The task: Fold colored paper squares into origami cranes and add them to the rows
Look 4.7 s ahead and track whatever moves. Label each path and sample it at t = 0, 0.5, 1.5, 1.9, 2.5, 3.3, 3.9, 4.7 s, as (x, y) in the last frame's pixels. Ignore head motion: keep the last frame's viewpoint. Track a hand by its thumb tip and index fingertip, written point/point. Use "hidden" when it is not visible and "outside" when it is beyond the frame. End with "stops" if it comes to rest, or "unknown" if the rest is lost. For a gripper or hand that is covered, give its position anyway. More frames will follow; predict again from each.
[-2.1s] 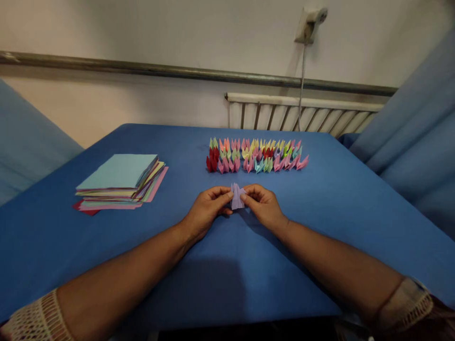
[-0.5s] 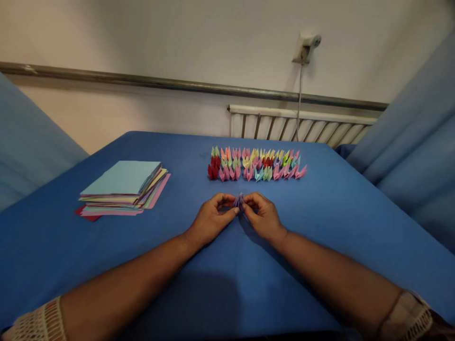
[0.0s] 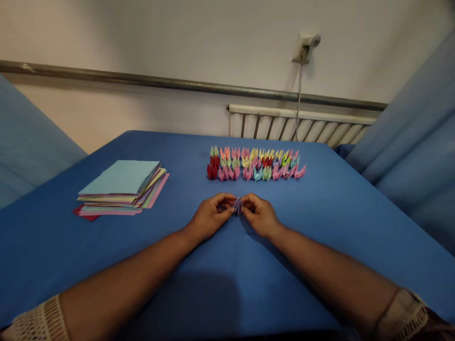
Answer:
purple origami crane: (237, 206) (238, 203) (236, 189) stops
left hand: (237, 209)/(237, 201) (238, 204)/(237, 195) (236, 191)/(235, 188) (229, 191)/(229, 192) (228, 193)/(228, 193) (226, 195)/(228, 196) (230, 191)/(229, 191) (229, 190)/(230, 189)
right hand: (241, 209)/(239, 207) (239, 202)/(239, 203) (238, 190)/(238, 190) (241, 192)/(241, 192) (243, 193)/(242, 194) (242, 194)/(242, 195) (241, 194)/(240, 191) (238, 193)/(240, 192)

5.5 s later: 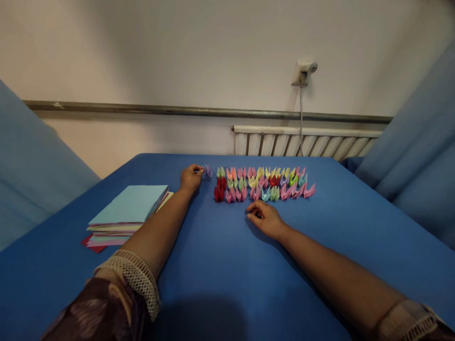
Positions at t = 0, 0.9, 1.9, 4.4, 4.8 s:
light blue paper square: (131, 204) (131, 204) (131, 204) (267, 227) (257, 228)
left hand: (204, 171)/(204, 171) (209, 177)/(207, 172) (204, 180)/(202, 173) (247, 236)/(251, 238) (233, 228)/(238, 232)

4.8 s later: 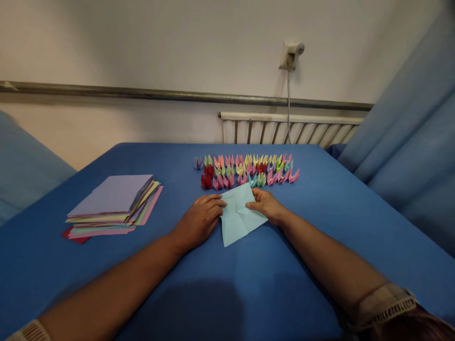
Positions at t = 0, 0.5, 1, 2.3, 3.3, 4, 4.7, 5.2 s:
light blue paper square: (241, 213) (236, 210) (236, 205) (231, 212) (229, 207) (232, 206) (230, 208) (231, 204)
left hand: (219, 215)/(223, 218) (209, 199)/(208, 190) (229, 212)/(228, 207) (222, 227)/(225, 224) (221, 216)/(220, 198) (222, 211)/(224, 211) (223, 211)/(223, 212) (220, 207)/(221, 203)
right hand: (244, 206)/(243, 196) (246, 202)/(245, 193) (249, 198)/(246, 191) (242, 216)/(237, 215) (240, 211)/(245, 209) (241, 203)/(241, 209) (240, 206)/(245, 213) (242, 201)/(244, 204)

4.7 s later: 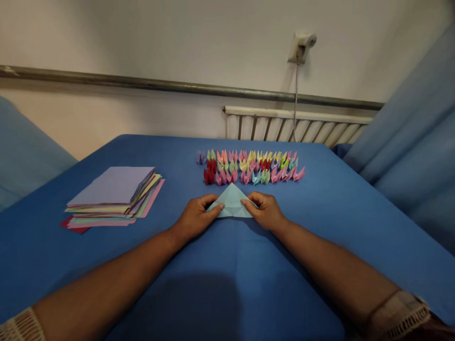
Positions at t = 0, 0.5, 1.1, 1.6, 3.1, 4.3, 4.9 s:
light blue paper square: (232, 204) (233, 199) (226, 197) (224, 199) (234, 207) (237, 214) (232, 207)
left hand: (226, 206)/(225, 207) (222, 202)/(223, 198) (215, 200)/(217, 188) (239, 250)/(233, 213) (215, 216)/(226, 216) (223, 222)/(227, 220) (223, 215)/(227, 199)
right hand: (243, 201)/(248, 209) (245, 197)/(247, 200) (231, 223)/(227, 205) (232, 223)/(225, 207) (248, 201)/(243, 196) (250, 201)/(243, 196) (248, 211)/(248, 198)

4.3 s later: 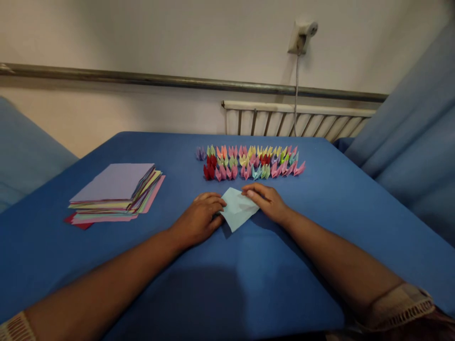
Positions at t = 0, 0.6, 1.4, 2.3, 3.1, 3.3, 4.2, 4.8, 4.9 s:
light blue paper square: (237, 208) (232, 203) (231, 201) (229, 204) (230, 199) (228, 198) (230, 198) stops
left hand: (222, 217)/(227, 215) (223, 211)/(226, 195) (227, 210)/(225, 190) (227, 205)/(226, 202) (217, 203)/(218, 190) (217, 203)/(218, 187) (237, 237)/(226, 201) (239, 242)/(235, 207) (237, 232)/(234, 204)
right hand: (249, 196)/(242, 191) (248, 205)/(248, 193) (244, 205)/(243, 190) (239, 205)/(241, 210) (243, 205)/(236, 194) (236, 218)/(227, 209) (236, 221)/(227, 210) (265, 208)/(265, 210) (257, 201)/(257, 200)

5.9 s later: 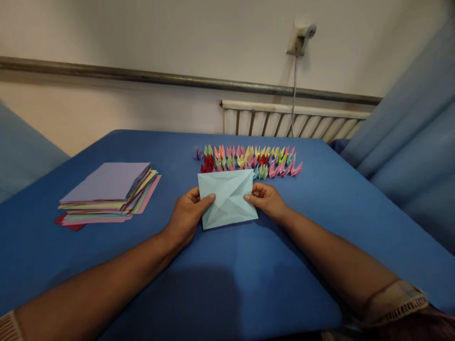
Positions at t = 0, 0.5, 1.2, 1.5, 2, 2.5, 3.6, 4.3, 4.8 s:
light blue paper square: (228, 198) (234, 214) (231, 202) (230, 201) (229, 199) (229, 202) (233, 201) stops
left hand: (217, 195)/(215, 191) (234, 241)/(238, 205) (217, 205)/(216, 195) (216, 204)/(213, 186) (239, 249)/(238, 207) (235, 246)/(227, 206) (228, 218)/(227, 199) (222, 211)/(227, 193) (217, 212)/(223, 208)
right hand: (243, 199)/(247, 196) (252, 206)/(246, 183) (253, 209)/(248, 205) (245, 202)/(252, 204) (227, 225)/(228, 199) (226, 232)/(233, 200) (244, 202)/(247, 183) (241, 206)/(237, 198) (249, 192)/(247, 184)

